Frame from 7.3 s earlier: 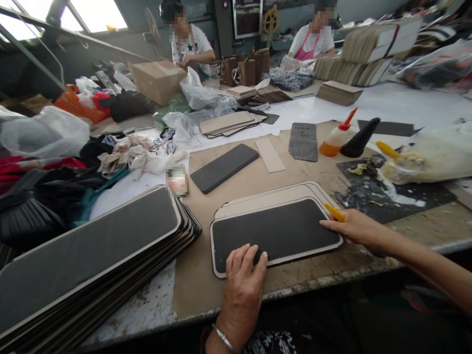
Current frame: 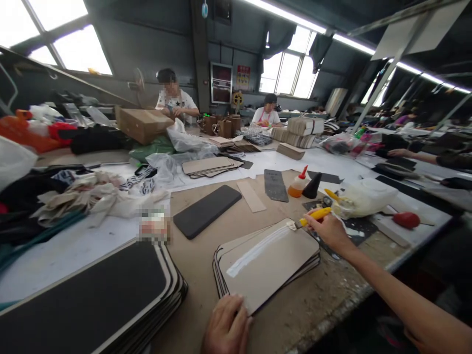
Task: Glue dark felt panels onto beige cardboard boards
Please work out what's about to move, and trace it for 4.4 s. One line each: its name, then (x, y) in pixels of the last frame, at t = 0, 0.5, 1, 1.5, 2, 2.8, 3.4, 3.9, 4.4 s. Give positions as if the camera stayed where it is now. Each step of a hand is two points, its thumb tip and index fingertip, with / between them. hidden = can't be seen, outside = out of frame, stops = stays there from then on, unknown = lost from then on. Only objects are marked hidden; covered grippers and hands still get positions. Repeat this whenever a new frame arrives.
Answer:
yellow-handled glue brush: (310, 218) (249, 267) (322, 232) (264, 297) (301, 274) (307, 271) (252, 267) (310, 250) (335, 253)
right hand: (306, 216)/(307, 218) (243, 267)/(242, 270) (317, 229)/(317, 231) (259, 296)/(256, 298) (295, 273)/(293, 271) (298, 271)/(297, 268) (248, 264)/(247, 265) (303, 248)/(303, 249) (325, 250)/(325, 250)

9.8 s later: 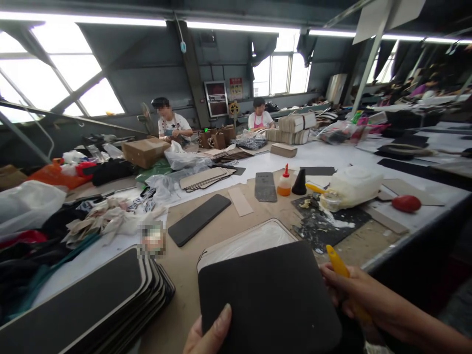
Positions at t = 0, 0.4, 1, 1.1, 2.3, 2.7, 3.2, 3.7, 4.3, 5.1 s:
yellow-handled glue brush: (347, 280) (314, 252) (288, 233) (290, 233) (292, 227) (292, 234) (289, 235) (292, 234) (292, 236) (213, 241)
beige cardboard board: (247, 246) (247, 246) (247, 246) (247, 246) (245, 258) (241, 270) (237, 268) (244, 264) (240, 271) (199, 263)
dark felt panel: (269, 300) (255, 288) (247, 257) (248, 256) (247, 263) (244, 274) (241, 272) (248, 265) (243, 273) (209, 260)
right hand: (317, 266)/(322, 289) (297, 254)/(306, 263) (282, 235)/(285, 239) (283, 235)/(286, 239) (286, 231)/(290, 237) (281, 243)/(290, 246) stops

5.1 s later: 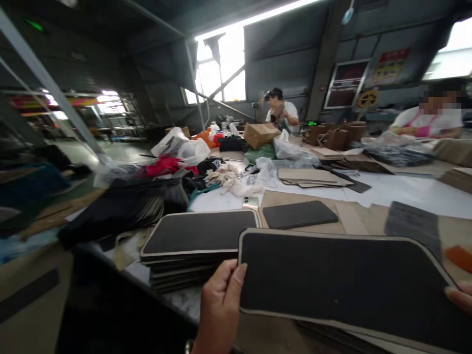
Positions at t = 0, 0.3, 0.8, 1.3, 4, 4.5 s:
yellow-handled glue brush: (346, 264) (295, 231) (284, 234) (349, 256) outside hidden
beige cardboard board: (347, 285) (217, 225) (199, 236) (228, 227) stops
dark felt panel: (347, 285) (217, 225) (199, 235) (228, 227) stops
left hand: (246, 266)/(248, 271) (154, 219)/(157, 223) unknown

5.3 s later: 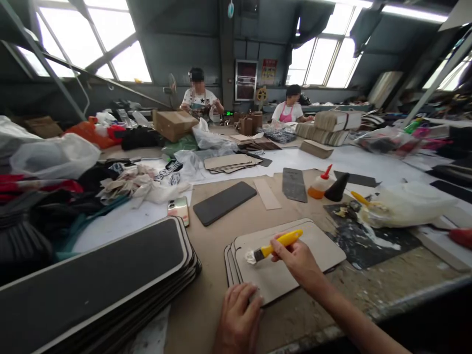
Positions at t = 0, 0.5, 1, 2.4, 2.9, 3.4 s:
yellow-handled glue brush: (274, 247) (337, 227) (272, 291) (303, 237) (276, 289) (357, 251)
right hand: (273, 239)/(273, 241) (333, 223)/(334, 226) (274, 288)/(266, 288) (301, 235)/(300, 236) (278, 287)/(273, 287) (352, 247)/(351, 248)

